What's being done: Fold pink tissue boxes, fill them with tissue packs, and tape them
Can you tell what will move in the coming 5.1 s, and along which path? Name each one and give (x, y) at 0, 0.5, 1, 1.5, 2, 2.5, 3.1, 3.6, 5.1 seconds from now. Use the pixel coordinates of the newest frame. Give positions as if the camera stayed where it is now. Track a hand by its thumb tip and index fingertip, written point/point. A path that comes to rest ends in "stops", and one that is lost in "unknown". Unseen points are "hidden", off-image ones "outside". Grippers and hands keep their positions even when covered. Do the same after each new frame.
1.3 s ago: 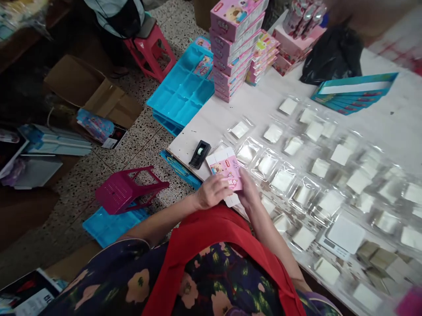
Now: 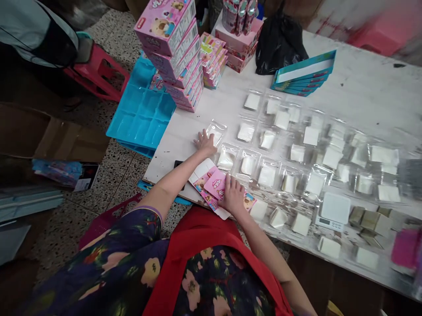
pink tissue box: (221, 186) (249, 180) (250, 184) (237, 213) (230, 219) (226, 217) (214, 203) (212, 208) (187, 133)
pink tissue box: (206, 184) (206, 184) (206, 184) (206, 184) (206, 184) (206, 184) (206, 184) (206, 184) (213, 188)
white tissue pack in clear tray: (214, 134) (219, 157) (235, 176) hidden hidden hidden hidden hidden hidden
left hand: (216, 149)/(213, 136) (210, 171)/(218, 154) (235, 202)/(240, 174) (241, 202)/(227, 174) (231, 195)/(230, 190) (220, 197)/(225, 196) (182, 188)/(182, 183) (178, 189)/(177, 192) (210, 170)/(202, 167)
right hand: (219, 201)/(227, 174) (240, 192)/(257, 163) (247, 201)/(256, 170) (259, 204)/(268, 184) (240, 201)/(241, 200) (225, 204)/(223, 203) (195, 192)/(200, 181) (186, 205)/(182, 186) (236, 194)/(234, 201)

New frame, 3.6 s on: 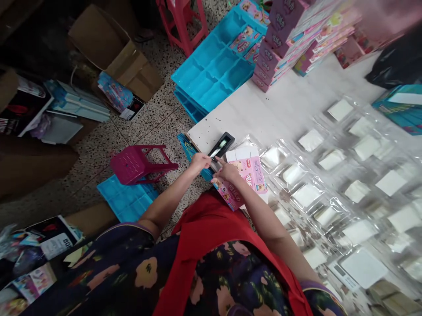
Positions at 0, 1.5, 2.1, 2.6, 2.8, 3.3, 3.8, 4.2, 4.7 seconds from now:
pink tissue box: (228, 191) (250, 110) stops
pink tissue box: (251, 174) (246, 178) (270, 191) (264, 198) (255, 197) (254, 203) (252, 201) (254, 197) (230, 190)
left hand: (214, 158)/(212, 160) (254, 157)/(246, 151) (268, 181)/(260, 170) (279, 196)/(281, 171) (282, 167)/(277, 174) (279, 184)/(286, 182) (272, 174)/(280, 177) (265, 171)/(267, 169) (213, 157)/(213, 156)
right hand: (213, 176)/(217, 158) (269, 193)/(261, 198) (285, 195)/(278, 193) (285, 188)/(304, 181) (285, 183)/(279, 187) (274, 186)/(301, 173) (277, 182)/(291, 168) (281, 174)/(277, 173) (215, 172)/(219, 157)

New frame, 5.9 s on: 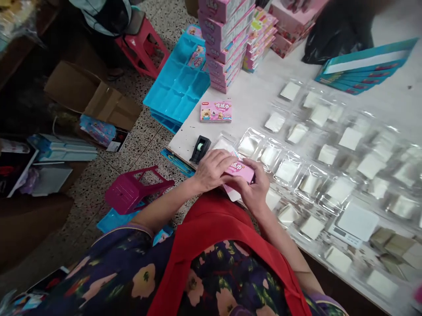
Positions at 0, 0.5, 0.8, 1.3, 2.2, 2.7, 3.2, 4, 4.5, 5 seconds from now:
pink tissue box: (237, 172) (252, 171) (260, 167) (294, 184) (280, 176) (285, 184) (248, 200) (234, 199) (224, 182) (218, 190)
left hand: (236, 181)/(236, 162) (244, 165)/(240, 162) (272, 154)/(263, 154) (277, 131)/(272, 117) (258, 179)/(272, 172) (273, 190)/(282, 166) (252, 172)/(249, 177) (239, 175)/(244, 175) (201, 158)/(202, 158) (195, 163)/(195, 164)
right hand: (240, 173)/(245, 159) (258, 183)/(268, 162) (248, 181)/(280, 168) (277, 190)/(313, 181) (284, 193)/(294, 163) (279, 201)/(281, 172) (265, 182)/(261, 183) (241, 178)/(238, 177) (214, 166)/(219, 157) (201, 179)/(200, 161)

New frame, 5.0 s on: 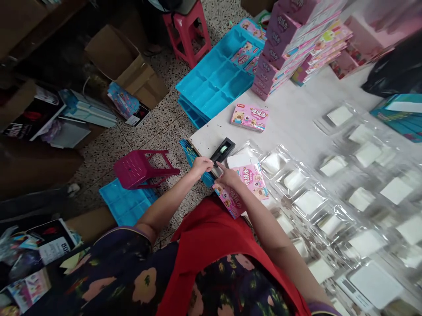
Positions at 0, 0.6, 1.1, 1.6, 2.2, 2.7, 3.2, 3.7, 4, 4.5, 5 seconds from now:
pink tissue box: (229, 198) (243, 178) (260, 169) (253, 113) stops
pink tissue box: (251, 179) (251, 179) (251, 179) (251, 179) (248, 183) (247, 183) (252, 184) (257, 189) (248, 168) (247, 171) (254, 179)
stack of flat pink boxes: (252, 181) (252, 181) (252, 181) (252, 181) (248, 185) (248, 185) (255, 188) (259, 192) (252, 172) (252, 176) (260, 185)
left hand: (214, 163)/(214, 165) (238, 177)/(232, 165) (256, 169)/(253, 160) (250, 129)/(253, 117) (232, 178)/(228, 175) (241, 179)/(237, 182) (258, 169)/(257, 170) (274, 179)/(271, 181) (266, 162)/(261, 163) (262, 163)/(256, 164) (268, 167)/(262, 169)
right hand: (215, 182)/(218, 162) (236, 186)/(255, 167) (301, 163)/(292, 153) (284, 187)/(278, 188) (268, 192)/(270, 189) (259, 177)/(264, 178) (317, 210)/(307, 207) (287, 220)/(284, 216) (274, 211)/(274, 207) (279, 185)/(278, 186) (269, 204)/(269, 204)

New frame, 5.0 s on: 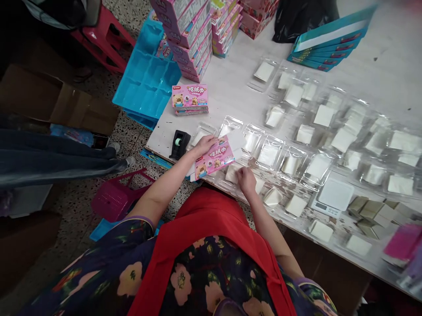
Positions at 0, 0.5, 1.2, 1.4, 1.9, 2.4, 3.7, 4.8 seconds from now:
pink tissue box: (214, 157) (225, 166) (224, 171) (233, 169) (219, 183) (211, 190) (195, 182) (191, 187)
stack of flat pink boxes: (214, 159) (224, 168) (233, 162) stops
left hand: (219, 140)/(216, 145) (236, 154)/(234, 155) (220, 159)/(221, 166) (226, 167)/(222, 155) (231, 169)/(228, 146) (221, 153)/(222, 153) (175, 157)/(175, 155) (165, 161)/(167, 163)
right hand: (238, 172)/(238, 173) (255, 182)/(258, 178) (237, 168)/(236, 165) (246, 163)/(244, 162) (235, 158)/(250, 143) (226, 158)/(240, 144) (182, 169)/(184, 152) (178, 166)/(184, 149)

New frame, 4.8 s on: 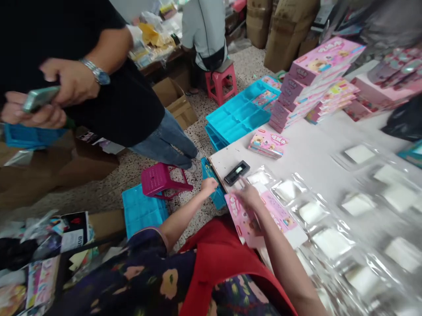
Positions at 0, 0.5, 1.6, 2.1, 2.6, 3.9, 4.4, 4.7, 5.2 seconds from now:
pink tissue box: (243, 219) (269, 202) (296, 219) (345, 293) outside (346, 286) (287, 251) (280, 245) (273, 235)
white tissue pack in clear tray: (396, 197) (396, 197) (396, 197) (396, 197) outside hidden hidden hidden hidden
left hand: (223, 178)/(221, 180) (268, 204)/(260, 184) (312, 210)/(298, 204) (419, 217)/(398, 188) outside (337, 257)/(337, 221) (303, 221)/(297, 221) (298, 224)/(298, 223) (289, 208)/(294, 211)
right hand: (232, 190)/(241, 178) (261, 209)/(281, 199) (275, 224)/(318, 228) (322, 285)/outside outside (343, 300)/(335, 261) (316, 241)/(310, 240) (304, 229)/(302, 229) (291, 219)/(287, 217)

